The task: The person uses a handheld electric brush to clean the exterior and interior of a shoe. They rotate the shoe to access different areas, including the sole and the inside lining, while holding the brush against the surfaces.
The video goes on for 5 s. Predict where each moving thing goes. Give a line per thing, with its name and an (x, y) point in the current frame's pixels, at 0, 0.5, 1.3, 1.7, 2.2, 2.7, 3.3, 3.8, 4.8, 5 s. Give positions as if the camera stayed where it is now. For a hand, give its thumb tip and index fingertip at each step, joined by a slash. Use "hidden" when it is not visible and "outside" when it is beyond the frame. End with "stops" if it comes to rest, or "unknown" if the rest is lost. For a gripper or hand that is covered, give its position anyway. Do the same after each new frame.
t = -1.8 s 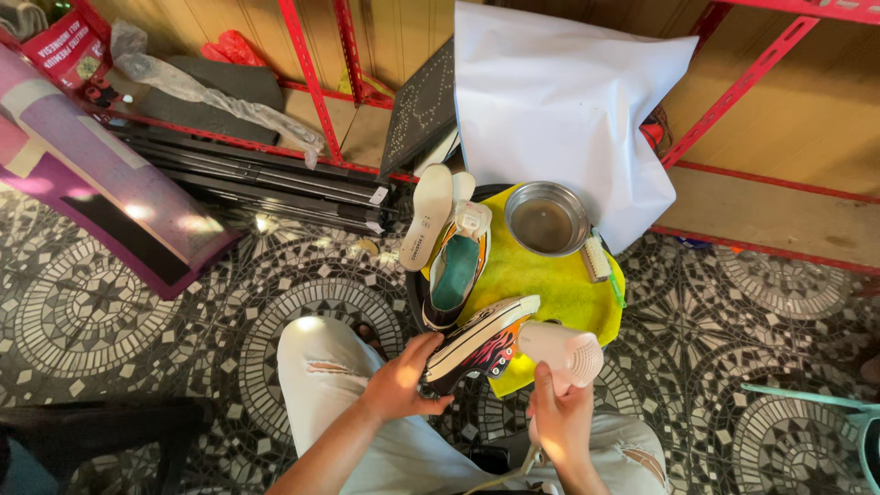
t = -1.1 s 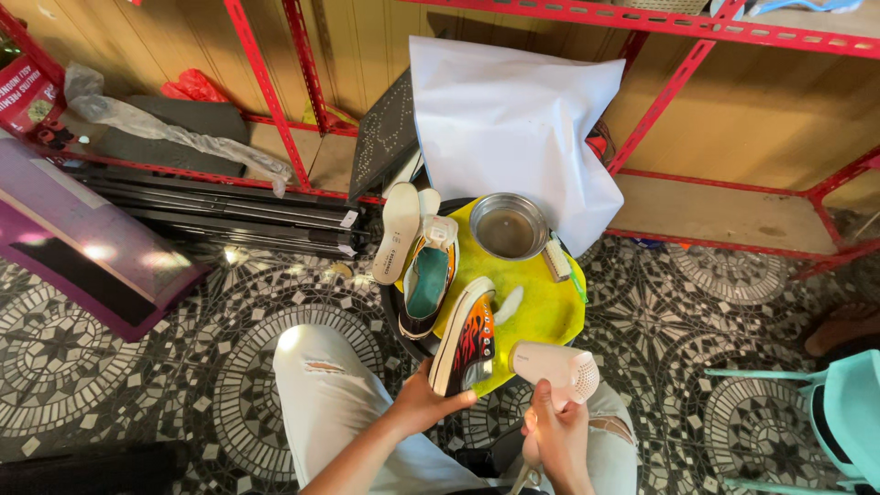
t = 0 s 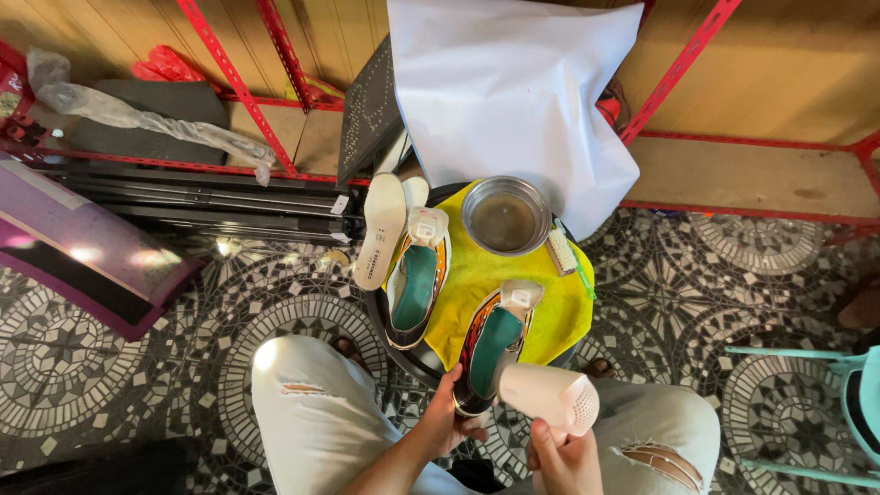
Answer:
pale pink handheld hair dryer: (550, 397) (581, 383) (522, 378) (494, 374) (476, 370) (481, 378) (468, 383) (479, 381) (468, 373) (488, 372)
black flame-print sneaker: (492, 348) (503, 362) (505, 365) (510, 355) (510, 355) (507, 356) (544, 377) (539, 377) (540, 352) (538, 362)
left hand: (460, 364)/(494, 398) (465, 383)/(503, 423) (470, 391)/(473, 419) (483, 410)/(479, 405) (484, 397)/(483, 416) (486, 409)/(478, 405) (471, 416)/(457, 410) (473, 411)/(469, 385) (460, 400)/(448, 376) (477, 397)/(460, 376)
right hand: (537, 420)/(539, 469) (565, 395)/(553, 408) (512, 404)/(518, 380) (487, 421)/(530, 372) (602, 339)/(584, 332) (479, 410)/(475, 408) (598, 395)/(574, 389) (579, 360)/(565, 376) (581, 378)/(564, 322) (578, 386)/(560, 336)

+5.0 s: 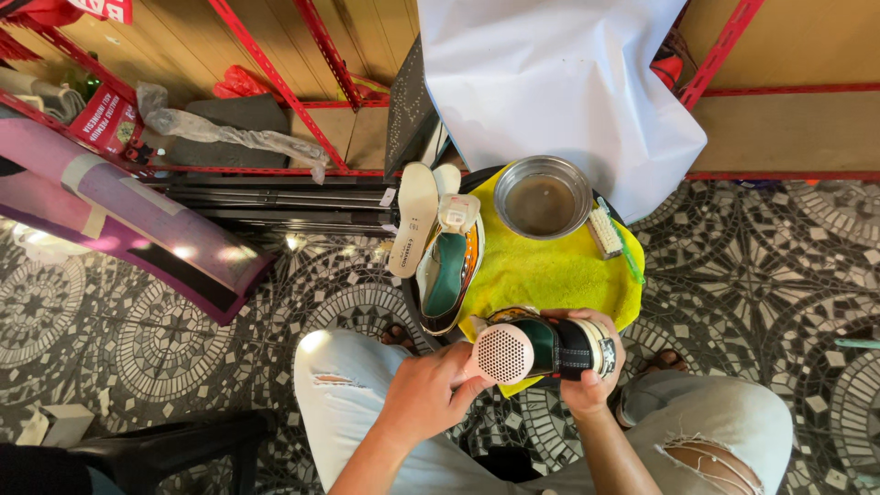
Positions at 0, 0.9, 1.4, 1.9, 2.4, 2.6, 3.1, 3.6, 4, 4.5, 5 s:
pale pink handheld hair dryer: (500, 355) (504, 351) (508, 353) (509, 358) (513, 360) (515, 360) (520, 357) (521, 368) (519, 373) (514, 371) (512, 368)
black flame-print sneaker: (547, 345) (556, 351) (558, 355) (559, 356) (563, 355) (559, 353) (559, 360) stops
left hand: (487, 380)/(472, 358) (487, 377)/(482, 357) (492, 377)/(480, 360) (495, 384)/(479, 370) (494, 381)/(484, 362) (493, 381)/(486, 358) (499, 379)/(490, 367) (492, 384)/(494, 366) (484, 378)/(489, 367) (480, 376)/(490, 361) (485, 374)/(488, 354)
right hand: (586, 370)/(573, 317) (597, 374)/(577, 323) (594, 379)/(574, 326) (595, 379)/(575, 328) (600, 378)/(578, 328) (598, 379)/(576, 328) (588, 390)/(566, 332) (587, 397)/(563, 338) (589, 399)/(565, 341) (593, 395)/(567, 338) (593, 392)/(567, 335)

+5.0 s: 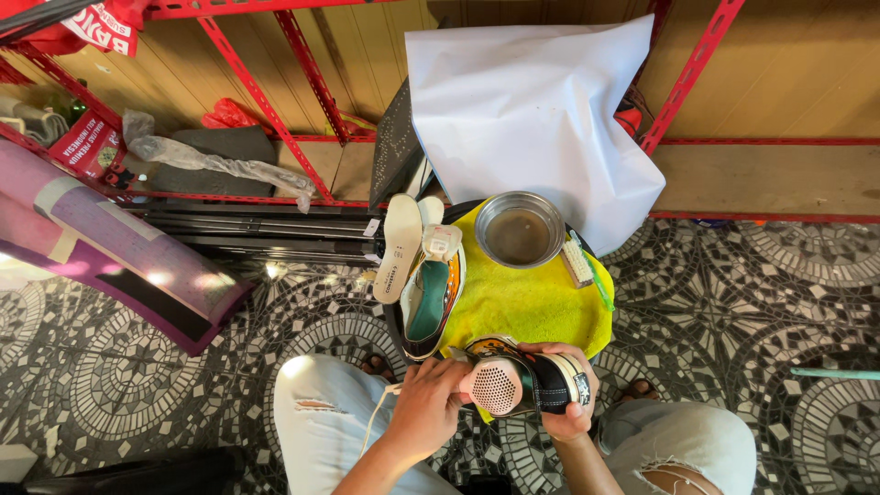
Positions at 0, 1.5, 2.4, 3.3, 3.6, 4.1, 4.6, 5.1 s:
pale pink handheld hair dryer: (494, 386) (495, 380) (496, 378) (492, 366) (481, 367) (497, 381) (479, 383) (485, 391)
black flame-print sneaker: (533, 377) (535, 376) (536, 374) (540, 368) (551, 363) (534, 452) (521, 462) (540, 441)
left hand: (467, 393)/(470, 374) (473, 396)/(472, 377) (469, 394)/(470, 378) (473, 392)/(473, 379) (462, 396)/(464, 375) (472, 410)/(475, 388) (453, 407)/(451, 393) (457, 412)/(447, 401)
right hand: (570, 403)/(544, 351) (572, 399)/(547, 349) (575, 396)/(549, 346) (592, 390)/(565, 344) (633, 363)/(589, 332) (539, 359)/(511, 366) (531, 415)/(487, 432) (535, 384)/(519, 388)

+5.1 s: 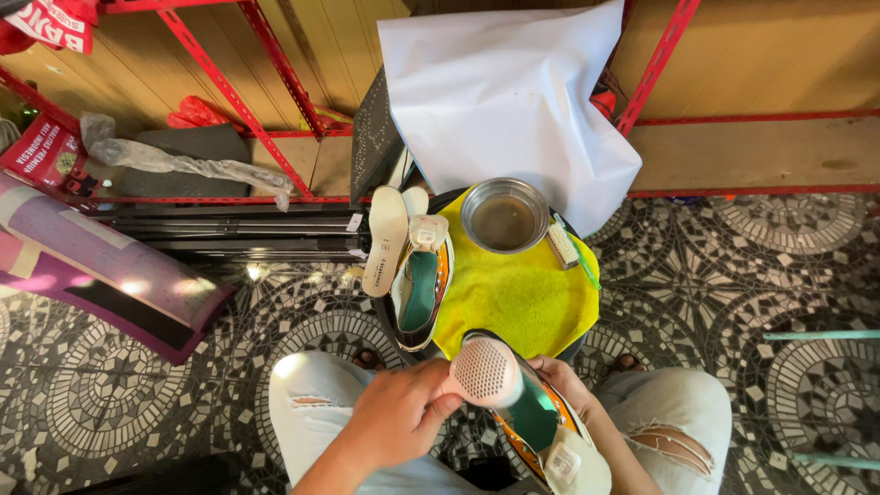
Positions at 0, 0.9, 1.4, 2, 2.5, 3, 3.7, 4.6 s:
pale pink handheld hair dryer: (484, 374) (519, 393) (534, 404) (524, 396) (512, 385) (491, 368) (511, 382) (494, 379)
left hand: (459, 396)/(447, 386) (491, 413)/(480, 403) (507, 424)/(489, 413) (496, 415)/(483, 405) (484, 405)/(476, 395) (466, 389)/(456, 378) (483, 404)/(474, 391) (474, 410)/(462, 392)

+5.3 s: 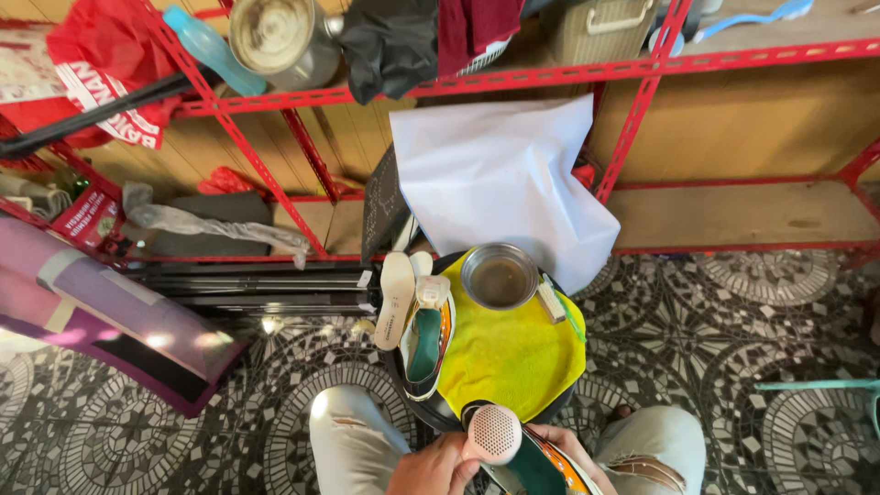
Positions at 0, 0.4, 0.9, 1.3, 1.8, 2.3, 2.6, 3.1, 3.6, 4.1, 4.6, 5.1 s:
pale pink handheld hair dryer: (492, 436) (492, 440) (510, 451) (484, 422) (476, 418) (500, 439) (477, 411) (494, 429) (511, 447) (476, 409) (493, 422) (516, 450)
black flame-print sneaker: (533, 465) (545, 489) (540, 478) (538, 479) (539, 487) (541, 485) (539, 481) (538, 479) (536, 472) (539, 481) (541, 473) (542, 481)
left hand: (478, 467)/(466, 453) (475, 465)/(465, 451) (490, 471)/(486, 450) (468, 447)/(464, 436) (459, 443)/(455, 434) (481, 460)/(475, 444) (460, 437)/(455, 431) (477, 450)/(470, 441) (492, 465)/(488, 451) (461, 434)/(456, 428) (477, 446)/(468, 440) (495, 468)/(489, 456)
right hand: (528, 446)/(508, 438) (529, 458)/(514, 440) (531, 480)/(532, 430) (531, 457)/(523, 429) (526, 446)/(509, 437) (526, 433)/(508, 434) (524, 438)/(509, 439) (524, 451)/(514, 430) (524, 465)/(521, 425) (526, 439)/(510, 434) (526, 481)/(517, 447) (526, 431)/(518, 439)

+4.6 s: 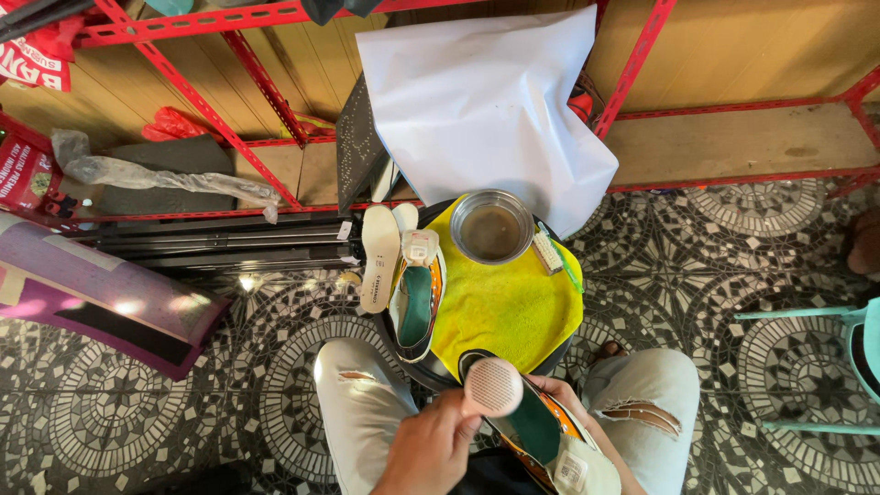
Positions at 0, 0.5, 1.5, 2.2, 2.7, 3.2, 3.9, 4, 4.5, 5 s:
pale pink handheld hair dryer: (492, 388) (517, 416) (483, 380) (489, 382) (516, 408) (492, 384) (497, 386) (490, 373) (444, 367) (428, 372)
black flame-print sneaker: (540, 429) (538, 429) (535, 427) (534, 428) (533, 425) (531, 428) (528, 420) (526, 408) (518, 319) (519, 353)
left hand: (477, 415)/(467, 406) (497, 439)/(489, 422) (467, 407)/(462, 395) (473, 407)/(466, 402) (496, 432)/(486, 418) (477, 407)/(471, 405) (479, 406)/(471, 402) (472, 402)/(465, 396) (432, 399)/(437, 389) (415, 402)/(425, 409)
right hand: (526, 438)/(515, 404) (522, 381)/(513, 390) (519, 391)/(503, 382) (519, 395)/(505, 380) (519, 398)/(507, 384) (519, 388)/(503, 385) (524, 374)/(504, 371) (533, 354)/(498, 374) (510, 328)/(523, 307) (593, 362)/(554, 345)

